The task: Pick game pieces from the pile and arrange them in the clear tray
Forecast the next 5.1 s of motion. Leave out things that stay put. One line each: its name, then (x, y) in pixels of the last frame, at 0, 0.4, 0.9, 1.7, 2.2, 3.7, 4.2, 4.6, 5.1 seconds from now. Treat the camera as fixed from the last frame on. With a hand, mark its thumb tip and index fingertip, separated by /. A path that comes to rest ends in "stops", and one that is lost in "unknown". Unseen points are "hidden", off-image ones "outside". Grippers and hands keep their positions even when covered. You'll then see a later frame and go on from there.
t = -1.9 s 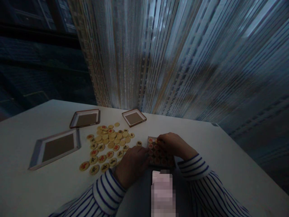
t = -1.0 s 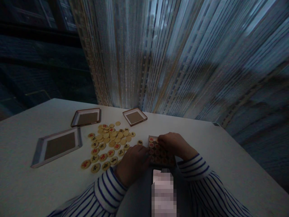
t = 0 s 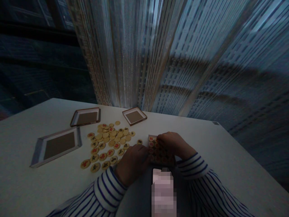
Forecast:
left hand: (149, 156)/(150, 153) (149, 156)/(150, 154) (148, 156)/(149, 155) (149, 156)/(150, 154) (150, 158)/(151, 154) (149, 158)/(151, 150) (144, 151)/(145, 152) (110, 131)/(112, 132) (81, 129)/(87, 124)
right hand: (159, 141)/(161, 142) (159, 141)/(161, 142) (161, 140)/(161, 141) (160, 141)/(160, 142) (163, 138)/(162, 139) (164, 133)/(165, 135) (156, 132)/(154, 133) (150, 135)/(148, 135) (124, 133)/(125, 134)

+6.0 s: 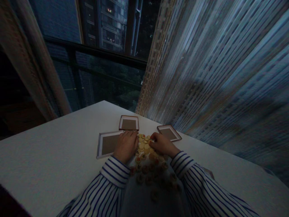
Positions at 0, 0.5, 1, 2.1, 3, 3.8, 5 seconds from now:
round wooden chess piece with red character: hidden (150, 142) (151, 138) (153, 142) (173, 158) (211, 178) (216, 166)
left hand: (137, 137)/(138, 135) (136, 136)/(137, 134) (138, 137)/(140, 133) (151, 138)/(152, 140) (170, 154)/(169, 153) (207, 173)/(202, 168) (198, 178)/(200, 173)
right hand: (150, 143)/(151, 140) (150, 144)/(150, 142) (150, 140)/(149, 137) (153, 146)/(151, 139) (169, 163)/(172, 156) (209, 183)/(206, 171) (215, 170)/(211, 162)

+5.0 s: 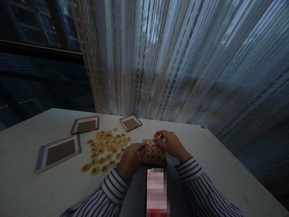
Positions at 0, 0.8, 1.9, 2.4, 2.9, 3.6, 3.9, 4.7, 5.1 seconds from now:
round wooden chess piece with red character: (156, 136) (155, 141) (155, 143) (154, 143) (154, 143) (154, 144) (154, 144) hidden hidden
left hand: (144, 150)/(146, 146) (142, 151)/(144, 148) (142, 151)/(144, 149) (141, 151)/(144, 149) (141, 151)/(144, 149) (142, 152)/(144, 150) (142, 153)/(143, 153) (137, 170)/(137, 172) (114, 140)/(117, 141)
right hand: (156, 139)/(155, 135) (155, 142)/(155, 141) (156, 144)/(157, 144) (157, 144)/(157, 146) (156, 144)/(155, 145) (157, 141)/(156, 142) (158, 134)/(156, 133) (151, 142)/(151, 144) (149, 144)/(148, 146)

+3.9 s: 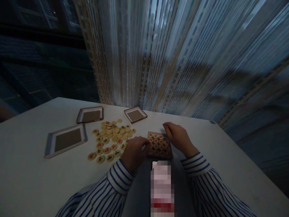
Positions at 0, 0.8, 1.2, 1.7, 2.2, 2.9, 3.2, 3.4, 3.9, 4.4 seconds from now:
round wooden chess piece with red character: hidden hidden hidden hidden hidden hidden (115, 129) (114, 127) (109, 126) (109, 125)
left hand: (147, 145)/(149, 146) (143, 163)/(143, 164) (120, 131)/(122, 133) (104, 130)/(108, 127) (99, 128)/(103, 125) (99, 128)/(103, 126) (99, 128)/(104, 126) (101, 129)/(105, 125) (108, 130)/(108, 124) (107, 130)/(108, 125)
right hand: (165, 127)/(163, 126) (158, 135)/(157, 137) (156, 137)/(154, 139) (145, 134)/(142, 133) (124, 132)/(125, 131) (115, 133)/(115, 131) (115, 131)/(115, 129) (114, 130)/(113, 127) (109, 127)/(109, 125) (108, 126)/(108, 124)

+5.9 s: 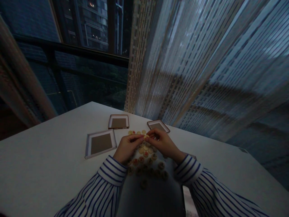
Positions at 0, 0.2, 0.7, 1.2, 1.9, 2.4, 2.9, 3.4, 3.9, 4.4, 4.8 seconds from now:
round wooden chess piece with red character: (146, 137) (147, 138) (151, 143) (155, 150) (177, 166) (195, 175) (203, 172) (210, 166) (202, 159) (196, 159) (195, 159)
left hand: (145, 139)/(145, 137) (147, 141)/(146, 137) (151, 144)/(150, 141) (156, 150)/(152, 149) (175, 166)/(173, 161) (197, 176)/(193, 173) (199, 170)/(199, 168) (183, 178)/(182, 169) stops
right hand: (145, 138)/(146, 137) (148, 137)/(148, 138) (151, 147)/(148, 141) (156, 156)/(152, 148) (180, 174)/(175, 163) (195, 182)/(193, 171) (205, 178)/(202, 169) (212, 171)/(210, 163) (204, 162)/(200, 156) (198, 162)/(196, 158) (197, 162)/(194, 158)

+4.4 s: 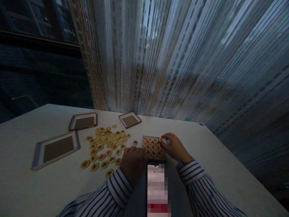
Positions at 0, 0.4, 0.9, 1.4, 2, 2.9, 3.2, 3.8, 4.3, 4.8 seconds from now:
left hand: (145, 157)/(146, 151) (146, 157)/(146, 150) (146, 157)/(146, 151) (146, 156)/(146, 150) (147, 157)/(146, 150) (147, 157)/(146, 151) (147, 157)/(146, 152) (144, 159)/(145, 152) (144, 157)/(145, 152) (141, 152)/(141, 145)
right hand: (161, 141)/(161, 139) (161, 141)/(160, 139) (160, 141)/(160, 139) (160, 141)/(160, 140) (161, 142)/(161, 139) (159, 141)/(160, 140) (159, 141)/(160, 140) (168, 148)/(165, 145) (166, 150)/(163, 148) (175, 144)/(172, 145)

